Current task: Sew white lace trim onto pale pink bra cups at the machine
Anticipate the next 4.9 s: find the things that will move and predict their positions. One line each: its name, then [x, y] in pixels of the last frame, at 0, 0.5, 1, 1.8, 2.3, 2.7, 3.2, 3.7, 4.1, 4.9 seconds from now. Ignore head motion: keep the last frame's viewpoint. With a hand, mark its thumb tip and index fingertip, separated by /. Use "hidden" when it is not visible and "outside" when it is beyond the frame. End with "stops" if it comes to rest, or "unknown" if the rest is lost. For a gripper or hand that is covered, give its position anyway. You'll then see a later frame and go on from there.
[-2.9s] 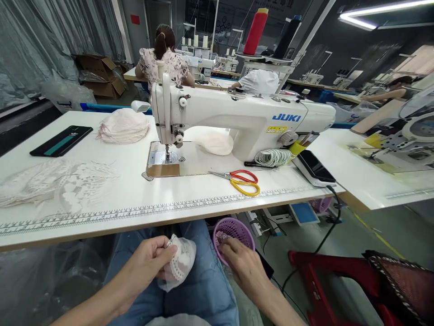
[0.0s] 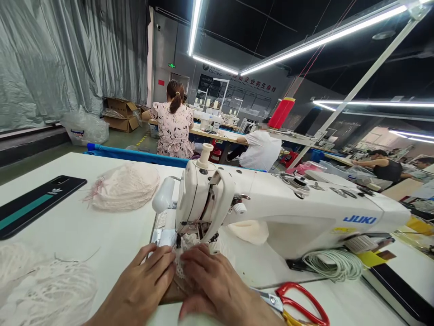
pale pink bra cup with white lace: [190, 258] [193, 255] [195, 255] [196, 253] [190, 247] [189, 246] [188, 243] [173, 299] outside hidden
left hand: [171, 273]/[180, 267] [169, 274]/[178, 275] [171, 278]/[174, 278] [178, 277]/[183, 269] [177, 260]/[182, 253] [174, 262]/[182, 255] [169, 263]/[179, 256] [161, 273]/[171, 258] outside unknown
right hand: [172, 315]/[183, 277] [179, 291]/[184, 296] [175, 298]/[188, 300] [182, 322]/[183, 295] [169, 316]/[182, 257] outside/[180, 267] [173, 296]/[183, 254] outside/[167, 325] outside unknown

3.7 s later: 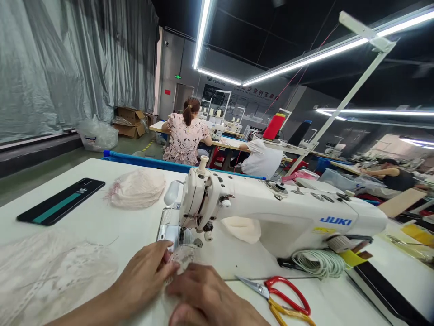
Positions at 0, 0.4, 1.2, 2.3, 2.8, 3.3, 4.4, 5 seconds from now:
pale pink bra cup with white lace: [178, 276] outside hidden hidden hidden hidden outside hidden
left hand: [168, 257]/[176, 247] [175, 320]/outside unknown
right hand: [168, 319]/[173, 293] outside/[179, 315] unknown

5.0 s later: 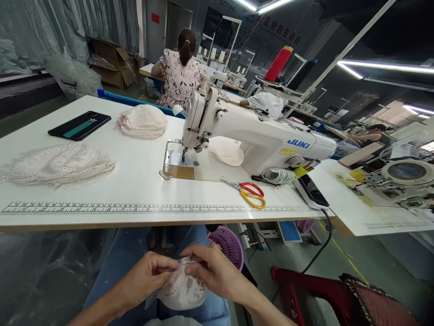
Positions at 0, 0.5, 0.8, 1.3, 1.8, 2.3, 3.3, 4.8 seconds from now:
pale pink bra cup with white lace: [183, 286] [179, 293] [182, 299] [170, 302] [163, 311] [167, 308] [158, 315] [153, 321]
left hand: [184, 276]/[192, 281] [178, 281]/[180, 296] [177, 289]/[169, 306] [171, 304]/[167, 307] [166, 303]/[158, 318] [163, 316]/[160, 321] [144, 325]/outside [153, 322]/outside
right hand: [187, 268]/[180, 260] [184, 275]/[183, 273] [181, 280]/[184, 284] [175, 304]/[183, 294] [170, 309]/[176, 301] [175, 310]/[176, 301] [178, 302]/[180, 303] outside/[164, 310]

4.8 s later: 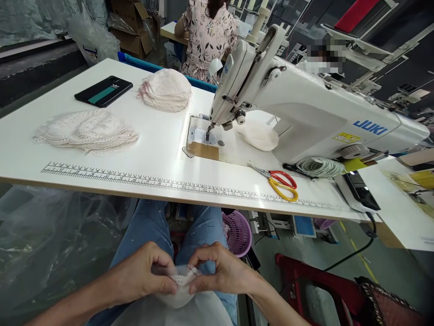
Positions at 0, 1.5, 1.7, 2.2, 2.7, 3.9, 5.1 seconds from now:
pale pink bra cup with white lace: [176, 286] [161, 269] [161, 272] [163, 277] [167, 278] [169, 287] [168, 285]
left hand: [176, 287]/[173, 293] [157, 267]/[142, 275] [158, 273]/[153, 279] [163, 269]/[153, 283] [169, 270]/[159, 284] [170, 280]/[165, 288] [163, 288]/[167, 294]
right hand: [186, 297]/[186, 279] [166, 268]/[169, 265] [168, 270]/[169, 266] [165, 281]/[169, 267] [168, 282]/[172, 272] [179, 268]/[182, 278] [169, 289]/[176, 278]

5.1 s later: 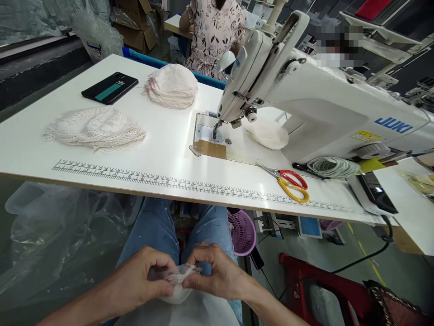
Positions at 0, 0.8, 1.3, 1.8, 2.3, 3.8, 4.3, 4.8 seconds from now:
left hand: [172, 287]/[176, 293] [165, 296]/[180, 293] [177, 286]/[177, 293] [176, 287]/[175, 294] [180, 289]/[172, 292] [176, 282]/[169, 288] [175, 279]/[166, 287] [178, 278]/[170, 287]
right hand: [178, 288]/[185, 278] [180, 287]/[185, 276] [180, 296]/[185, 274] [184, 292]/[186, 278] [184, 282]/[186, 277] [187, 282]/[186, 271] [181, 290]/[190, 269] [186, 273]/[192, 273]

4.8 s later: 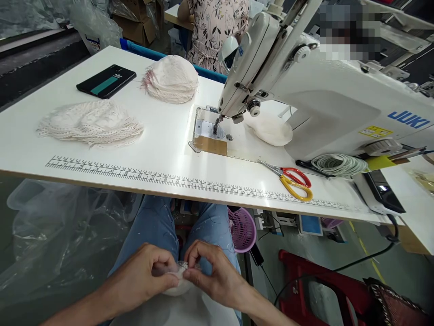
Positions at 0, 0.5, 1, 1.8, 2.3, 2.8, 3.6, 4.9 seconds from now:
pale pink bra cup with white lace: [177, 280] [177, 281] [177, 285] [176, 287] [182, 287] [192, 289] [191, 297] [187, 292]
scissors with red and yellow handles: [288, 179] [288, 179] [288, 179] [288, 179] [288, 179] [288, 179] [291, 178] [226, 295]
left hand: [176, 277]/[168, 286] [175, 279]/[166, 289] [177, 283]/[168, 291] [189, 279]/[179, 283] [200, 278]/[184, 275] [206, 286]/[198, 284] [202, 298]/[192, 292] [199, 289]/[189, 292]
right hand: [184, 272]/[191, 272] [184, 274]/[191, 268] [179, 279]/[182, 276] [184, 281]/[185, 270] [191, 276]/[192, 276] [265, 220]/[262, 218] [293, 182]/[294, 175] outside/[227, 289]

